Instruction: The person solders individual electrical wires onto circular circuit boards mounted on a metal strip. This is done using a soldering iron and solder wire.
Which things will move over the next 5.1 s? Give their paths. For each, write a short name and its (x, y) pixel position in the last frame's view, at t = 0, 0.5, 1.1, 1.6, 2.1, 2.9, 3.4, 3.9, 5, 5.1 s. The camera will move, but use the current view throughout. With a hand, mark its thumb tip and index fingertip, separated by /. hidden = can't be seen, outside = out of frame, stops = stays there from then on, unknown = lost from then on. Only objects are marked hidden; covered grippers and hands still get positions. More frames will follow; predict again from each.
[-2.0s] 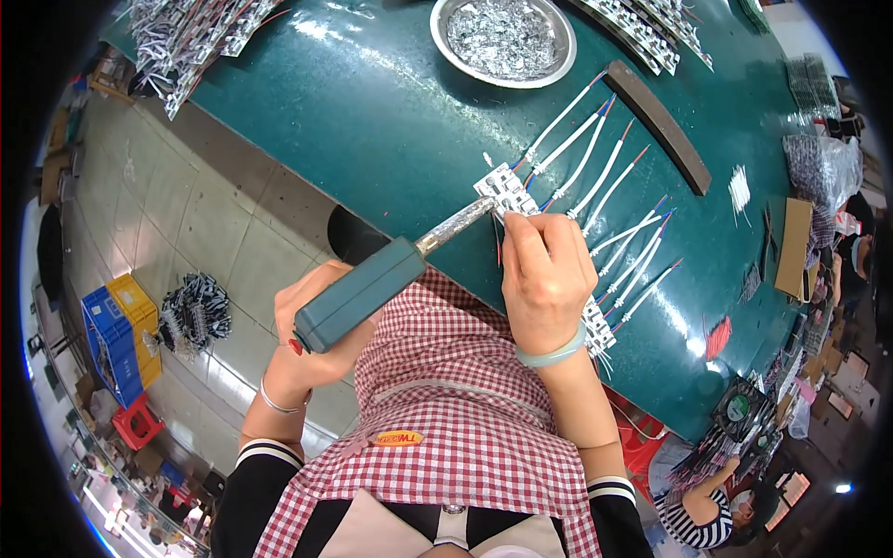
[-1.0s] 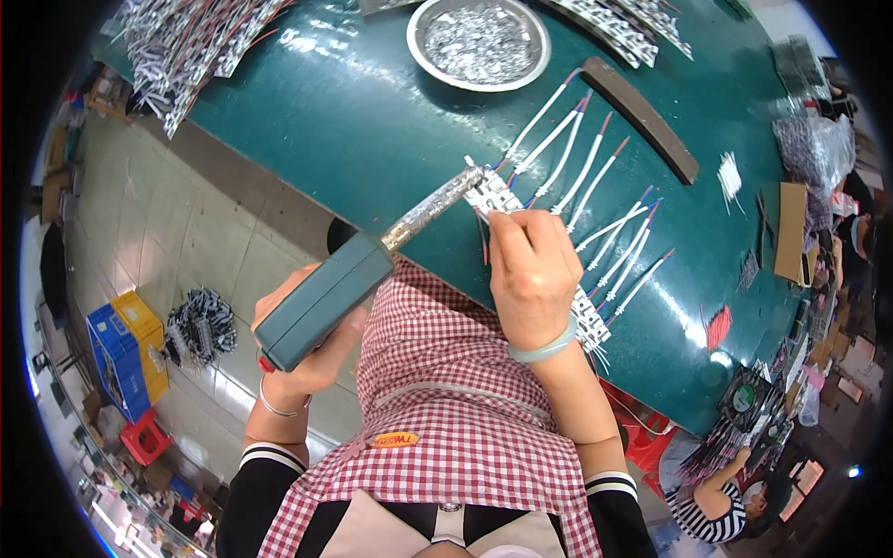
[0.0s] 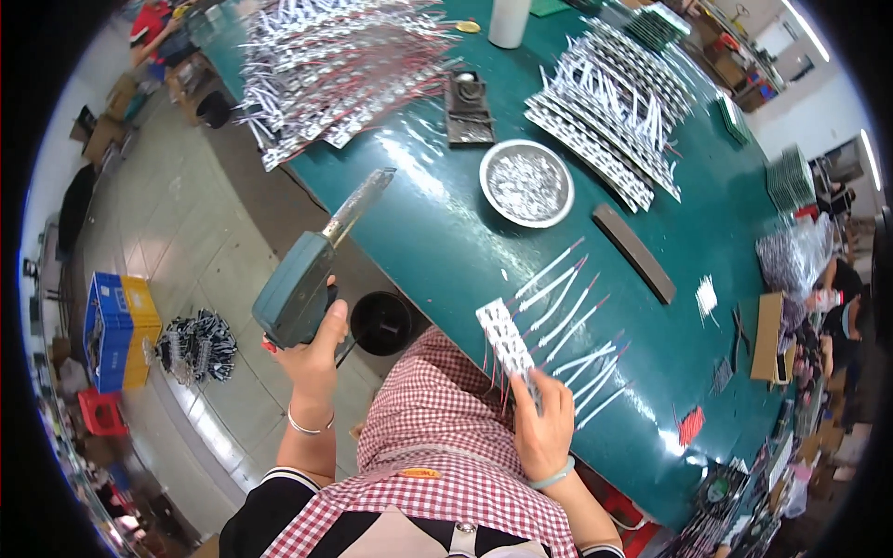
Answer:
green soldering gun: (300, 283) (188, 328) (230, 285) (257, 288) (298, 275) (431, 350) (461, 424) (488, 453) (478, 454) (477, 454)
circuit board strip with wires: (515, 356) (372, 35) (375, 102) (375, 102) hidden hidden hidden hidden hidden hidden
circuit board strip with wires: (593, 139) (593, 139) (593, 139) (591, 138) (556, 362) (541, 354) stops
small bunch of short red wires: hidden hidden hidden hidden hidden (689, 424) (597, 426) (587, 425) stops
left hand: (337, 303)/(320, 275) (223, 320)/(196, 306) (267, 293)/(240, 271) (297, 303)/(267, 274) (339, 299)/(319, 267) (455, 389)/(444, 332) (475, 462)/(478, 426) (491, 465)/(500, 452) (480, 462)/(493, 449) (479, 461)/(492, 449)
right hand: (518, 410)/(517, 377) (476, 118)/(433, 68) (609, 138)/(624, 127) (609, 140)/(623, 137) (556, 379)/(595, 357) (691, 424)/(694, 422) (600, 434)/(608, 429) (592, 439)/(599, 429) stops

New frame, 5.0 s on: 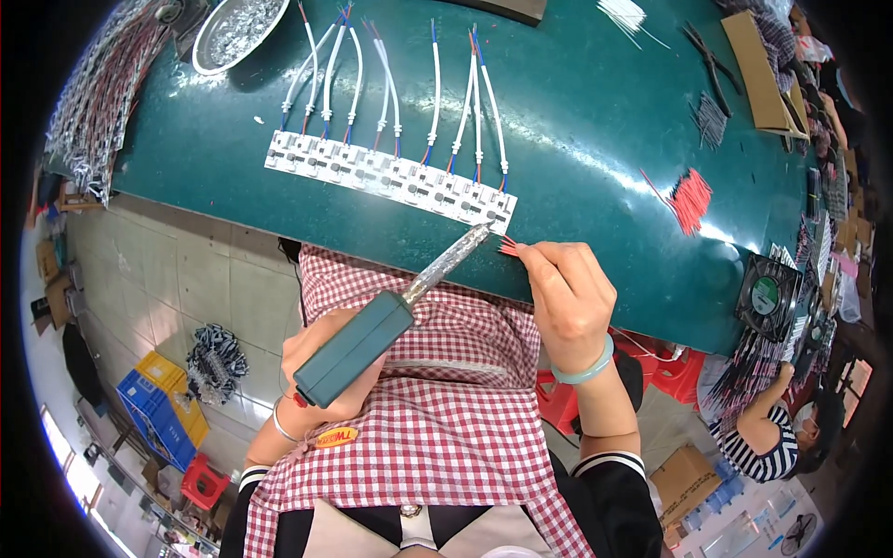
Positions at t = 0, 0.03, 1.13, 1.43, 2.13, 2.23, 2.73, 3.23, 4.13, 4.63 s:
green soldering gun: (360, 345) (359, 345) (345, 349) (328, 348) (344, 338) (344, 337) (328, 345) (343, 337) (320, 341) (324, 338)
small bunch of short red wires: (511, 247) (511, 247) (488, 240) (488, 243) (466, 232) (466, 232) (463, 233) (463, 232) (440, 226) (441, 223)
left hand: (373, 352)/(373, 333) (372, 352)/(372, 333) (361, 350)/(356, 336) (351, 349)/(347, 330) (357, 342)/(349, 318) (356, 343)/(350, 321) (344, 343)/(338, 325) (350, 341)/(345, 324) (331, 349)/(328, 324) (331, 347)/(326, 329)
right hand: (531, 270)/(528, 248) (531, 270)/(528, 248) (506, 263)/(503, 239) (505, 262)/(504, 240) (486, 252)/(474, 229) (482, 252)/(474, 231) (481, 253)/(475, 231) (481, 250)/(477, 231) (454, 243)/(449, 226) (461, 242)/(449, 224)

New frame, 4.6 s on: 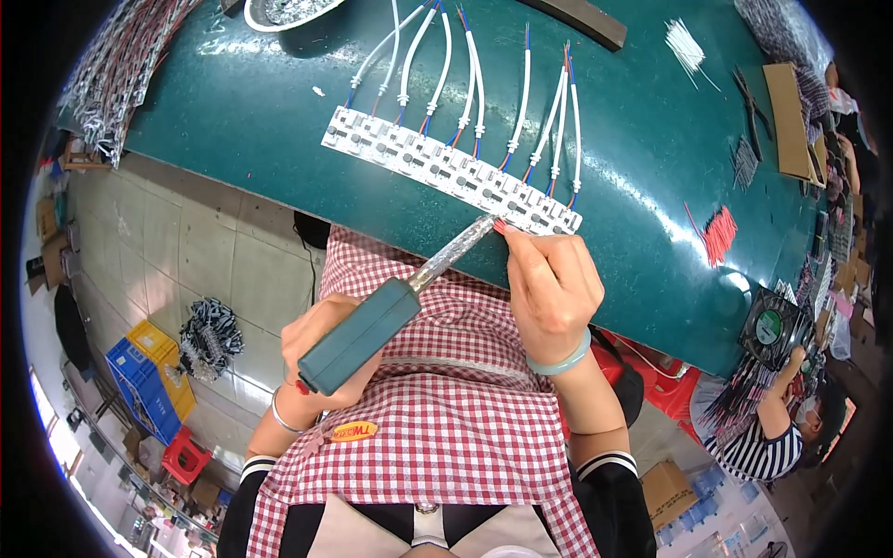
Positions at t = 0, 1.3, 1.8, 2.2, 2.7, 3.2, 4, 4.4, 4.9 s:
green soldering gun: (364, 332) (353, 324) (330, 331) (325, 325) (335, 321) (316, 329) (313, 318) (321, 313) (299, 321)
small bunch of short red wires: (502, 227) (481, 215) (478, 214) (464, 207) (460, 204) (462, 204) (438, 196) stops
left hand: (370, 341)/(369, 323) (362, 326)/(355, 305) (346, 335)/(343, 312) (341, 330)/(338, 307) (346, 321)/(340, 304) (330, 331)/(326, 309) (331, 319)/(318, 293) (330, 314)/(321, 293) (323, 321)/(313, 297)
right hand: (517, 248)/(515, 230) (495, 238)/(491, 217) (496, 237)/(493, 216) (485, 229)/(477, 211) (477, 227)/(470, 208) (484, 223)/(474, 207) (455, 216)/(447, 198) (461, 214)/(444, 195) (460, 218)/(452, 200)

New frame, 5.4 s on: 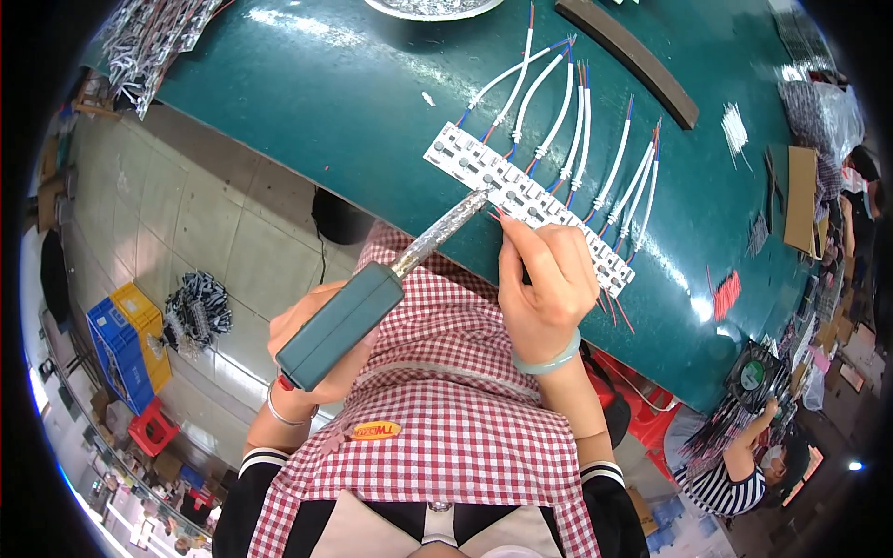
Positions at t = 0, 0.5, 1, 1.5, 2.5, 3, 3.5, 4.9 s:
green soldering gun: (346, 322) (359, 319) (333, 332) (327, 315) (319, 320) (314, 306) (325, 299) (297, 285)
small bunch of short red wires: (498, 215) (495, 213) (497, 212) (486, 205) (477, 194) (459, 182) (458, 180) (446, 173)
left hand: (365, 329)/(361, 304) (371, 324)/(365, 301) (357, 330)/(352, 307) (351, 319)/(344, 298) (343, 321)/(336, 299) (340, 310)/(330, 290) (342, 306)/(336, 291) (322, 306)/(306, 270)
right hand: (511, 239)/(513, 222) (506, 236)/(506, 218) (512, 232)/(510, 216) (499, 229)/(501, 212) (489, 218)/(488, 200) (469, 201)/(468, 185) (470, 197)/(465, 187) (456, 187)/(460, 186)

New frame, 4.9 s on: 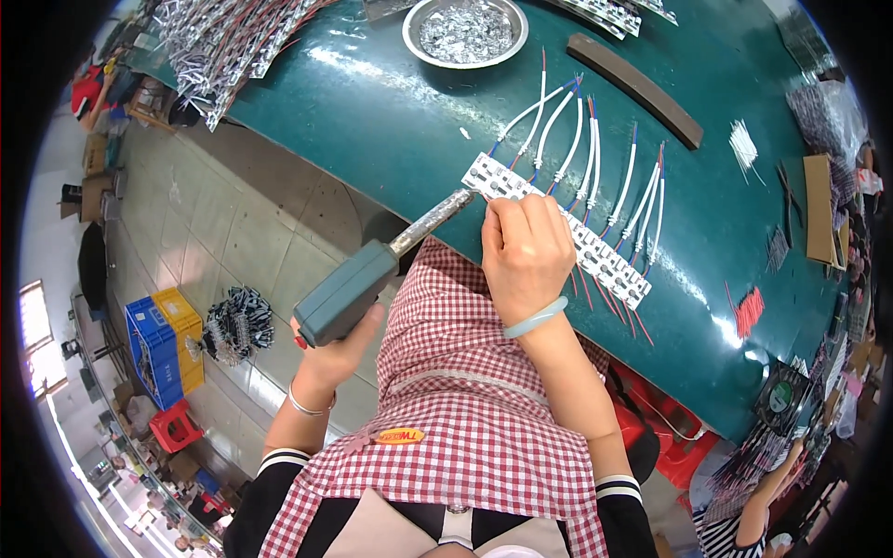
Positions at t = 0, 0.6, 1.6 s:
green soldering gun: (352, 289) (360, 281) (352, 249)
left hand: (372, 311)/(361, 276) (376, 301)/(371, 282) (395, 275)/(384, 234)
right hand: (495, 212)/(498, 210) (494, 216)/(496, 212) (737, 252)/(743, 247)

